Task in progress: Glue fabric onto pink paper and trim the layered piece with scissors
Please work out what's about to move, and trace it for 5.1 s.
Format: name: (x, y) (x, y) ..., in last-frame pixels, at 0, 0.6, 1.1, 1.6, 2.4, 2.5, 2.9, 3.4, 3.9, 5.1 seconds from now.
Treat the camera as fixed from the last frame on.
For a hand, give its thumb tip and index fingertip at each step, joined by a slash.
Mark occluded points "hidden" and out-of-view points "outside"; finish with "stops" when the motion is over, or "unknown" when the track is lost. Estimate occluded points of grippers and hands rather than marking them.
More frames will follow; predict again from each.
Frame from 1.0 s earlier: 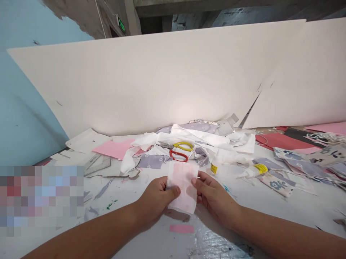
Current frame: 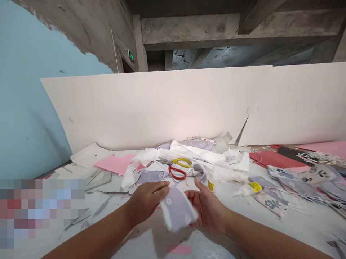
pink paper layered with purple floral fabric: (178, 209) (176, 199) (156, 180) (154, 178) (159, 180) (156, 177) (149, 172) (151, 172) stops
scissors with red and yellow handles: (177, 167) (177, 167) (174, 168) (171, 167) (176, 165) (180, 163) (190, 184) stops
left hand: (164, 195)/(170, 192) (173, 193)/(178, 190) (156, 180)/(155, 175) (153, 183)/(153, 174) (164, 189)/(164, 185) (162, 184)/(162, 181) (157, 178)/(158, 179) (159, 178)/(160, 180) (160, 181)/(162, 180) (160, 181)/(162, 182)
right hand: (190, 184)/(184, 199) (181, 194)/(179, 191) (174, 167)/(175, 164) (170, 162)/(171, 160) (170, 173)/(174, 169) (174, 170)/(176, 166) (188, 196)/(197, 192) (189, 197)/(197, 195) (187, 196)/(198, 196) (185, 194)/(196, 197)

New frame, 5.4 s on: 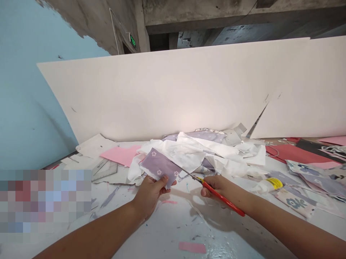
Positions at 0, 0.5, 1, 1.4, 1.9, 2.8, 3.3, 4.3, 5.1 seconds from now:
pink paper layered with purple floral fabric: (161, 168) (160, 168) (163, 169) (165, 171) (164, 172) (164, 173) (165, 174) (164, 176) (166, 177)
left hand: (169, 175)/(171, 176) (168, 174)/(170, 176) (170, 177)/(171, 180) (172, 178)/(173, 181) (171, 179)/(174, 185) (168, 176)/(171, 183) (170, 178)/(170, 186) stops
right hand: (200, 190)/(208, 196) (200, 192)/(209, 197) (202, 194)/(206, 198) (199, 193)/(211, 198) (199, 196)/(209, 199) (198, 193)/(210, 200) (199, 196)/(210, 203) stops

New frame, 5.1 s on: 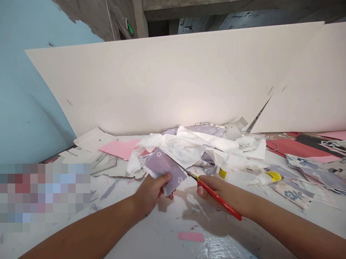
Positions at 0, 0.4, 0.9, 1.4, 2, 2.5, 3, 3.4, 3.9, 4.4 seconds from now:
pink paper layered with purple floral fabric: (165, 170) (166, 171) (168, 173) (169, 174) (170, 175) (170, 176) (171, 179) (172, 180) (173, 184) (174, 183)
left hand: (170, 174)/(170, 181) (171, 174)/(172, 180) (172, 177)/(173, 186) (173, 177)/(174, 185) (173, 179)/(174, 189) (174, 180)/(175, 189) (178, 183)/(179, 189) (178, 184)/(180, 191) (181, 185)/(183, 190) (181, 186)/(181, 197)

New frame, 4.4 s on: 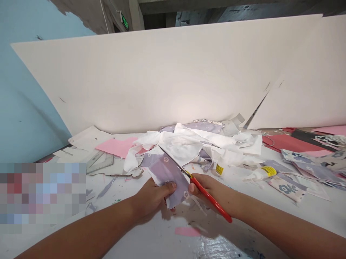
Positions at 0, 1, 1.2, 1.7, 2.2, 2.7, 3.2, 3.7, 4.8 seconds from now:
pink paper layered with purple floral fabric: (170, 180) (175, 181) (163, 175) (176, 192) (177, 195) (177, 201) (177, 203) (180, 194) (181, 178)
scissors with red and yellow handles: (194, 181) (201, 169) (202, 171) (204, 169) (204, 169) (208, 166) (209, 166) (215, 162) (203, 169)
left hand: (177, 183)/(177, 194) (178, 184)/(182, 185) (169, 179)/(171, 177) (168, 173)/(175, 171) (179, 185)/(180, 178) (178, 184)/(180, 187) (178, 183)/(178, 187) (183, 195)/(183, 189) (181, 184)/(177, 183)
right hand: (186, 189)/(198, 193) (187, 181)/(196, 181) (190, 169)/(191, 186) (188, 185)/(198, 180) (188, 180)/(197, 180) (190, 179)/(201, 178) (191, 176)/(202, 179) (192, 174)/(197, 175) (187, 190)/(196, 189)

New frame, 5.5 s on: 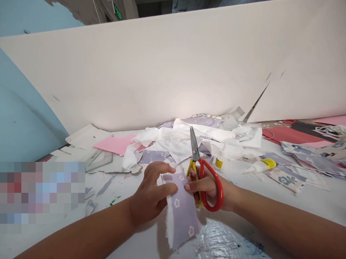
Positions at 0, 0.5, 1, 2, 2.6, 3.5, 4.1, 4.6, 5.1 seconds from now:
pink paper layered with purple floral fabric: (181, 209) (178, 183) (182, 202) (178, 181) (182, 182) (180, 185) (180, 188) stops
scissors with red and yellow handles: (201, 170) (210, 162) (205, 160) (204, 161) (208, 159) (209, 160) (212, 158) (212, 157) (211, 159)
left hand: (171, 189)/(175, 190) (176, 178)/(178, 173) (183, 193)/(186, 187) (171, 172)/(171, 170) (183, 190)/(185, 183) (178, 178)/(176, 182) (181, 181)/(177, 185) (177, 178)/(174, 185) (178, 180)/(174, 183)
right hand: (187, 183)/(196, 181) (189, 171)/(200, 172) (189, 179)/(199, 177) (191, 181)/(200, 175) (189, 172)/(201, 170) (188, 170)/(200, 169) (191, 167)/(201, 166) stops

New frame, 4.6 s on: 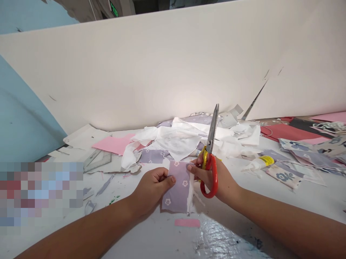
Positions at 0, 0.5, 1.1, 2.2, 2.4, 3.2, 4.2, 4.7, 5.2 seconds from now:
pink paper layered with purple floral fabric: (177, 186) (177, 186) (178, 186) (158, 155) (156, 155) (144, 149) stops
scissors with red and yellow handles: (210, 155) (210, 157) (204, 160) (200, 158) (200, 161) (192, 175) stops
left hand: (176, 177)/(173, 183) (177, 178)/(173, 182) (176, 176)/(175, 180) (167, 166)/(163, 160) (167, 164)/(167, 161) (159, 157)/(163, 158) (163, 161)/(166, 162) stops
right hand: (190, 166)/(199, 165) (190, 167)/(199, 166) (186, 177)/(197, 171) (192, 160)/(190, 168) (189, 167)/(189, 166) (187, 191)/(196, 182) (188, 200)/(191, 183) (187, 196)/(188, 180) (187, 182)/(189, 184)

